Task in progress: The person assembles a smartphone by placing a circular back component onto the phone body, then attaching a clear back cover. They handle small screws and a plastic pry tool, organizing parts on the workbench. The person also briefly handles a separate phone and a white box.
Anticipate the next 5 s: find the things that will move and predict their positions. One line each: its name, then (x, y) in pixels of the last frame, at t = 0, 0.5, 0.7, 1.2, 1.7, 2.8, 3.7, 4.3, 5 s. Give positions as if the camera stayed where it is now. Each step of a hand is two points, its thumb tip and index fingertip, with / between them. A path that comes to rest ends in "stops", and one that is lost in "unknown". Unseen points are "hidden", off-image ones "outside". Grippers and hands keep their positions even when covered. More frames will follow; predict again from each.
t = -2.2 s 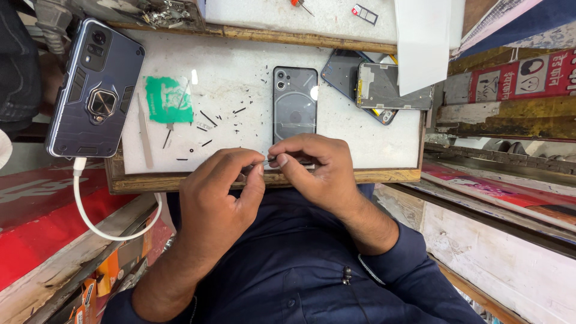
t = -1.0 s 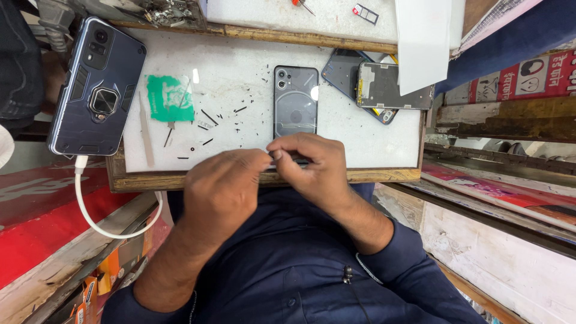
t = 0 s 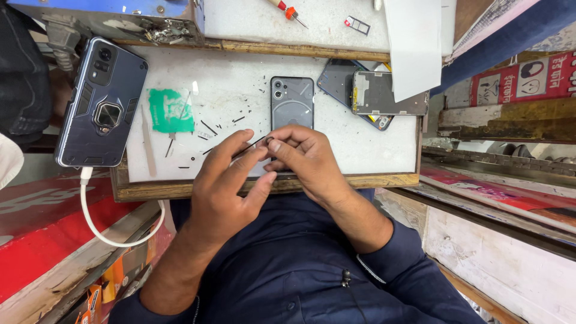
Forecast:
small black lens ring: (269, 140) (267, 140) (271, 136) (262, 151) (255, 156) (269, 149) (266, 149) (272, 150) (266, 161)
long thin black strip: (251, 145) (233, 149) (215, 143) (219, 138) stops
left hand: (265, 170)/(260, 148) (241, 153)/(242, 137) (224, 145)/(223, 130) (242, 149)/(237, 134) (249, 153)/(249, 153) (196, 125)/(191, 121) (258, 154)/(256, 149) (226, 156)/(221, 153) (264, 169)/(264, 153)
right hand: (274, 144)/(265, 141) (273, 143)/(266, 142) (277, 139)/(272, 139) (266, 154)/(266, 149) (260, 160)/(259, 152) (276, 151)/(271, 152) (274, 151)/(268, 152) (279, 150)/(275, 156) (272, 162)/(269, 163)

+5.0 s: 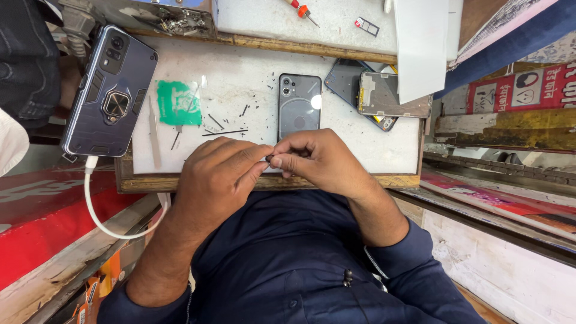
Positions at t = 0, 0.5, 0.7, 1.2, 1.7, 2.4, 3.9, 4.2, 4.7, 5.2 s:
small black lens ring: (269, 158) (264, 153) (261, 151) (267, 158) (264, 159) (267, 159) (257, 155) (263, 158) (270, 159) (261, 159)
left hand: (268, 166)/(269, 150) (265, 157)/(261, 142) (263, 156)/(257, 141) (267, 163)/(261, 150) (267, 165)/(263, 148) (267, 163)/(264, 150) (259, 160)/(256, 146) (261, 160)/(263, 146) (266, 161)/(268, 150) (258, 162)/(261, 149)
right hand: (275, 160)/(272, 161) (278, 150)/(266, 151) (276, 156)/(265, 151) (278, 160)/(274, 159) (275, 158)/(269, 155) (277, 158)/(276, 159) (309, 146)/(307, 147) (275, 161)/(270, 156) (276, 163)/(278, 160) (291, 154)/(289, 157)

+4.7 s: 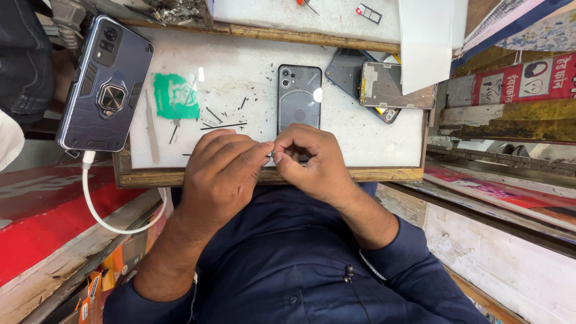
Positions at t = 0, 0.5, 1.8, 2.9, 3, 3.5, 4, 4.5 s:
small black lens ring: (270, 153) (261, 152) (262, 149) (270, 155) (271, 156) (247, 150) (261, 153) (261, 153)
left hand: (267, 154)/(268, 144) (258, 156)/(261, 142) (255, 150)/(262, 139) (270, 161)/(264, 136) (269, 163)/(263, 138) (251, 163)/(250, 142) (261, 168)/(258, 149) (256, 162)/(257, 148)
right hand: (277, 157)/(278, 154) (292, 147)/(290, 151) (306, 139)/(304, 143) (281, 155)/(270, 113) (281, 157)/(272, 112) (277, 151)/(277, 134) (270, 149)/(273, 142) (268, 155)/(271, 145)

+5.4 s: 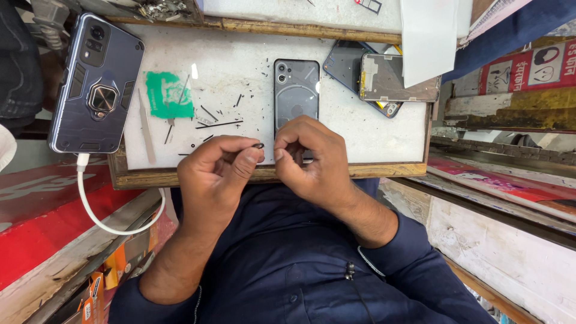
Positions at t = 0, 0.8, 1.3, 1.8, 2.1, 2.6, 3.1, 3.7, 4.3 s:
small black lens ring: (258, 146) (265, 145) (268, 146) (271, 148) (269, 147) (267, 146) (274, 150) (265, 145) (271, 151)
left hand: (256, 154)/(254, 145) (264, 150)/(257, 144) (265, 152)/(258, 146) (271, 151)/(262, 147) (269, 152)/(261, 146) (263, 153)/(260, 146) (274, 154)/(267, 149) (258, 153)/(260, 146) (264, 154)/(264, 150)
right hand: (277, 151)/(281, 145) (275, 144)/(271, 136) (276, 148)/(268, 141) (275, 150)/(270, 144) (277, 150)/(270, 144) (278, 152)/(270, 144) (276, 150)/(273, 146) (276, 150)/(274, 143) (277, 147)/(277, 143)

